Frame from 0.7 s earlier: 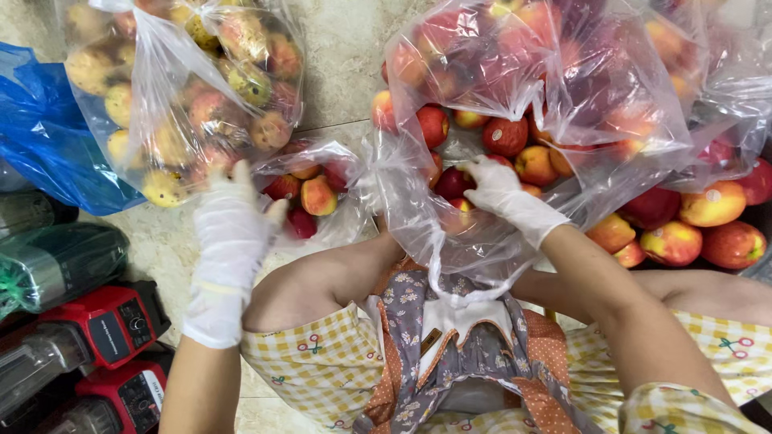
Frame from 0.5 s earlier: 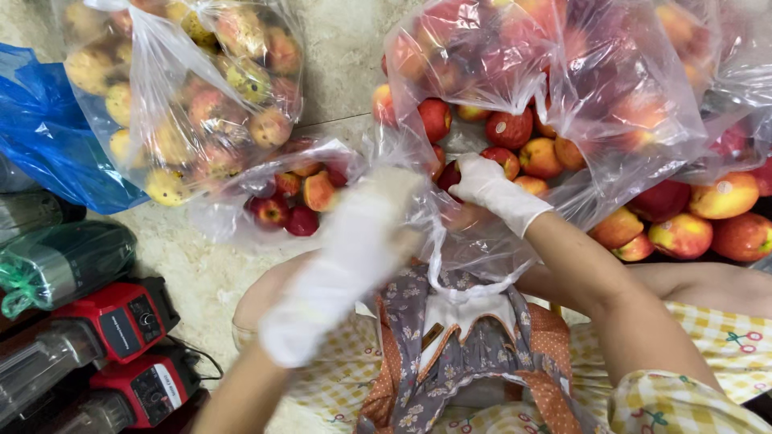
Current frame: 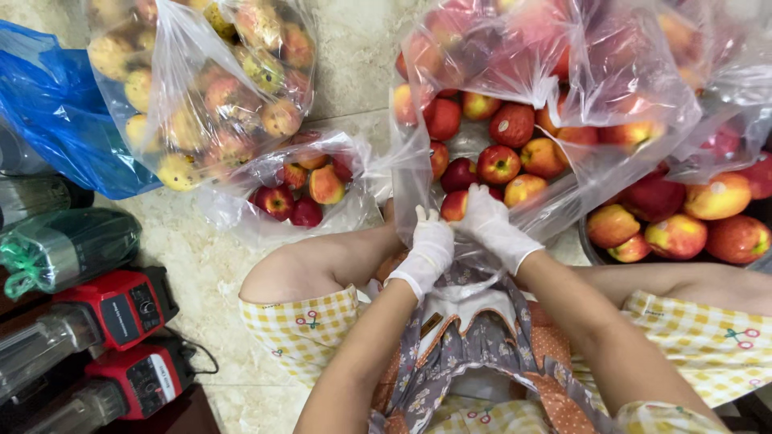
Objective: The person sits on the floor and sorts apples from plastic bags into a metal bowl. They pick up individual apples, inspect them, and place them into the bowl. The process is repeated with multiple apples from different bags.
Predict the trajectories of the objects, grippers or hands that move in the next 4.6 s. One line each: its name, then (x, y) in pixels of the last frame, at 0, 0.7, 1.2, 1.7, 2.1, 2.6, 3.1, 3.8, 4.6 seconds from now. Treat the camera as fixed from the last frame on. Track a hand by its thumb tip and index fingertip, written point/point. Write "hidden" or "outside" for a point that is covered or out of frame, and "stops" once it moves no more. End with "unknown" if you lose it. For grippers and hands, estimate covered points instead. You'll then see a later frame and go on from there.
red-yellow apple: (457, 206) (463, 212) (537, 215) (619, 270) (624, 330) (650, 369) (624, 240) stops
large clear plastic bag of red apples: (531, 121) (516, 128) (507, 126) (516, 140) (516, 140) (516, 140) (514, 126) (495, 112) (476, 122)
metal bowl: (682, 217) (682, 217) (682, 217) (682, 217) (682, 217) (682, 217) (682, 217) (682, 217) (664, 255)
left hand: (442, 247)/(443, 233) (437, 257)/(436, 235) (469, 242)/(463, 224) (553, 224)/(563, 201) (543, 230)/(599, 243) (541, 228)/(573, 252) (524, 224)/(528, 221) (550, 223)/(558, 214) (563, 230)/(542, 205)
right hand: (446, 223)/(473, 189) (437, 215)/(480, 201) (579, 189)/(530, 185) (685, 244)/(613, 209) (608, 336)/(699, 289) (602, 352)/(644, 257) (592, 230)/(635, 219) outside (659, 313)/(663, 323)

